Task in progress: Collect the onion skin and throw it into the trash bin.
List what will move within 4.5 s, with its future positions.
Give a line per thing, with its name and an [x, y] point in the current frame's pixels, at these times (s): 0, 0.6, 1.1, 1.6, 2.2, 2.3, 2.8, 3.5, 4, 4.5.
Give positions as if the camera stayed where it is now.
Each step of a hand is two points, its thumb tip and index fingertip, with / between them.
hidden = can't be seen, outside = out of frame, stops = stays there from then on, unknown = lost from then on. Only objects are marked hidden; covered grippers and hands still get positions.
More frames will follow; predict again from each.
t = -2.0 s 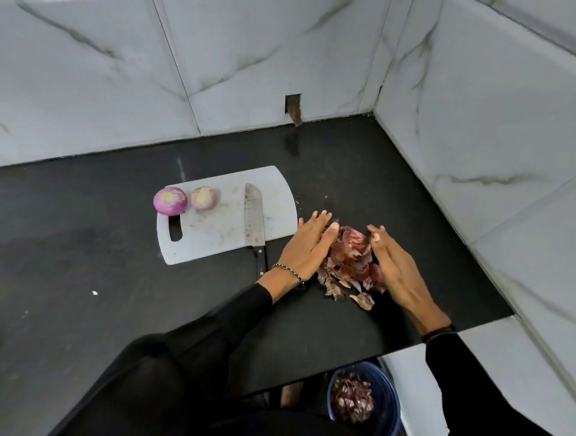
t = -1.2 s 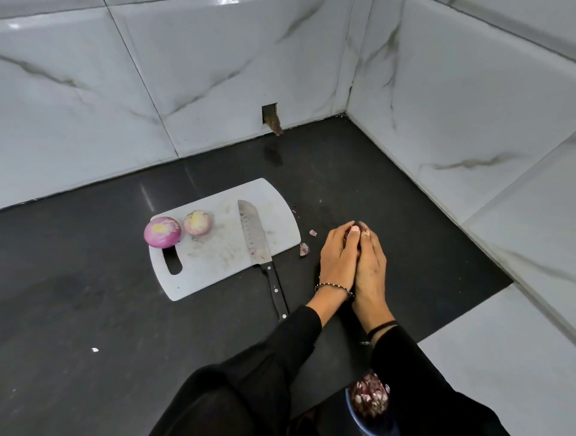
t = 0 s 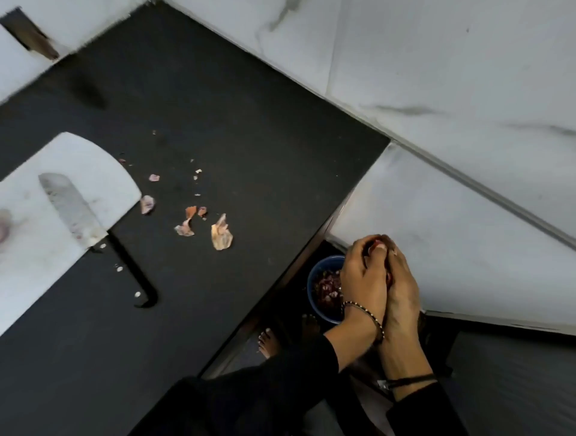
large bunch of red onion skins: [380, 259] [347, 292] [341, 293] [336, 287] stops
left hand: [383, 246]/[387, 240] [360, 273]/[360, 274] [348, 267]/[353, 272] [348, 277]/[345, 282] [364, 276]/[368, 278] [370, 269]/[374, 272] [237, 207]/[240, 202] [120, 205]/[114, 187] [120, 201]/[116, 178] [122, 208]/[134, 197]
right hand: [385, 252]/[377, 241] [355, 274]/[348, 274] [360, 277]/[352, 277] [360, 284]/[357, 287] [363, 274]/[353, 276] [370, 260]/[359, 265] [247, 196]/[243, 205] [129, 164]/[109, 139] [147, 154]/[116, 139] [156, 152]/[138, 124]

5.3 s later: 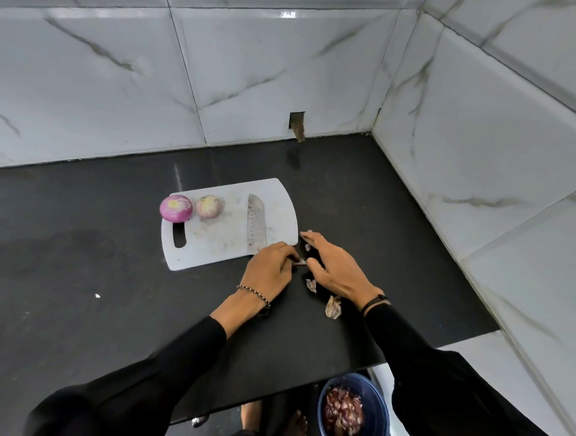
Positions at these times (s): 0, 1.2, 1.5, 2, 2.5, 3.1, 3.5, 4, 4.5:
small bunch of pale onion skin scraps: [322, 296] [323, 293] [320, 287] [320, 300] [322, 306] [319, 309] [321, 311] [316, 313] [348, 329]
left hand: [285, 259]/[298, 260] [292, 270]/[295, 254] [305, 278]/[308, 263] [315, 300]/[314, 273] [312, 321]/[310, 280] [303, 309]/[308, 280] [312, 313]/[310, 283] [296, 307]/[299, 282] [309, 326]/[318, 311]
right hand: [310, 258]/[303, 235] [338, 268]/[336, 243] [328, 291]/[322, 263] [334, 308]/[325, 276] [324, 325]/[328, 281] [321, 315]/[309, 288] [343, 320]/[315, 297] [317, 309]/[320, 304] [346, 330]/[349, 330]

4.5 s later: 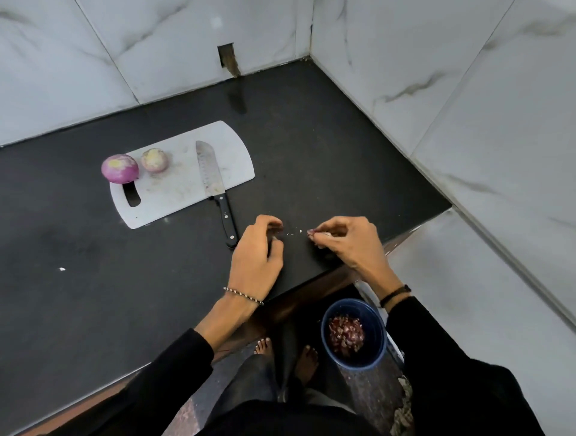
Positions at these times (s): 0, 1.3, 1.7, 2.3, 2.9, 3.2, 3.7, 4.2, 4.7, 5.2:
small bunch of pale onion skin scraps: [313, 235] [379, 329] [360, 333] hidden hidden hidden hidden hidden hidden hidden
tiny onion skin crumbs: [293, 233] [293, 233] [293, 233] [293, 233] [293, 233] [293, 233] [293, 233] [293, 233] [286, 244] [277, 235]
left hand: [275, 239]/[280, 223] [354, 332]/[357, 322] [349, 329]/[353, 318] [362, 323]/[361, 311] [337, 259]/[339, 252] [261, 254]/[249, 239] [259, 251]/[251, 231] [275, 260]/[273, 234] [261, 255]/[262, 239] [247, 245]/[248, 231]
right hand: [312, 236]/[315, 236] [381, 332]/[376, 329] [380, 334]/[375, 328] [375, 321]/[377, 313] [348, 252]/[346, 243] [287, 270]/[292, 230] [291, 262]/[278, 227] [296, 284]/[308, 245] [293, 268]/[287, 230] [259, 252]/[280, 228]

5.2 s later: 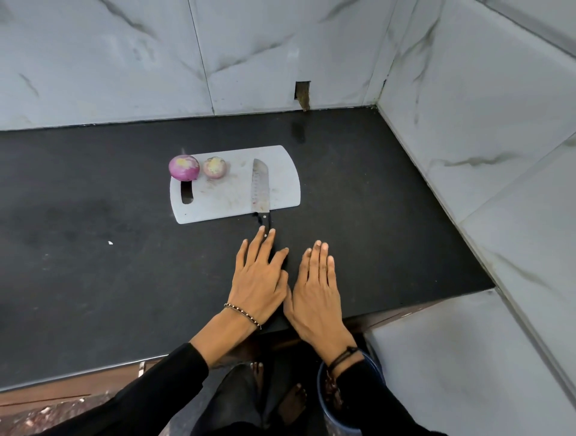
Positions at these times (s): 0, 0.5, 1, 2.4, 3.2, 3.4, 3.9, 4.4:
tiny onion skin crumbs: [308, 266] [301, 256] [302, 248] hidden hidden hidden hidden hidden
left hand: [279, 269]/[282, 254] [275, 263]/[278, 246] [273, 260]/[274, 246] [366, 373]/[373, 369] [367, 378]/[372, 364] [378, 384]/[378, 370] [429, 351]/[437, 323] [298, 241]/[300, 218]
right hand: [287, 278]/[311, 259] [300, 265]/[311, 246] [302, 243]/[309, 247] [401, 371]/[399, 384] [395, 395]/[390, 393] [396, 387]/[393, 377] [440, 334]/[443, 328] [299, 232]/[300, 230]

